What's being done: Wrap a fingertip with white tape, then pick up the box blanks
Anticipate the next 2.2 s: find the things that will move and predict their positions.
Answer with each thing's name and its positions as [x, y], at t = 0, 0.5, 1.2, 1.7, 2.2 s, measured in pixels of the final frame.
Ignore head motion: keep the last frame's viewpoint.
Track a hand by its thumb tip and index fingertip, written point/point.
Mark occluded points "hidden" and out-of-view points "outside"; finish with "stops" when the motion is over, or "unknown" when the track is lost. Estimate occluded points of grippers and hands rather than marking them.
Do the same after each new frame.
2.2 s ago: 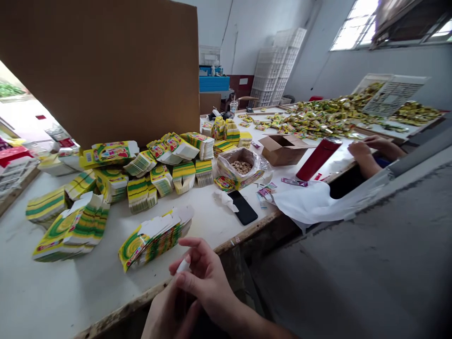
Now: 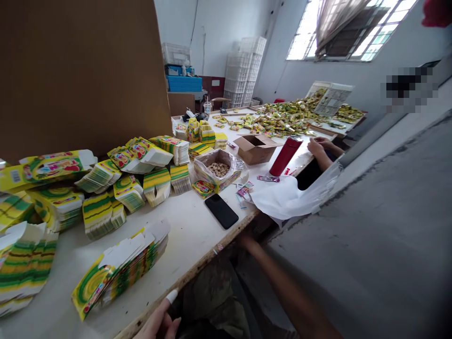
stack of yellow-green box blanks: [122, 268] [122, 268] [108, 274] [134, 258] [130, 253]

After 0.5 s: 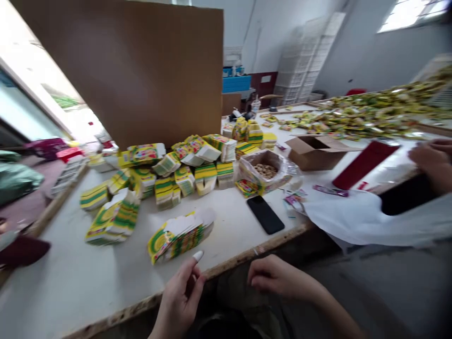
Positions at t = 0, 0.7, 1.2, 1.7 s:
stack of yellow-green box blanks: [180, 236] [168, 240] [182, 236] [181, 230]
left hand: [200, 279]/[200, 257] [139, 283]/[140, 269] [165, 262]/[151, 233] [165, 251]/[157, 223]
right hand: [251, 280]/[250, 285] [188, 225]/[184, 224] [196, 212]/[197, 200] [213, 208]/[214, 197]

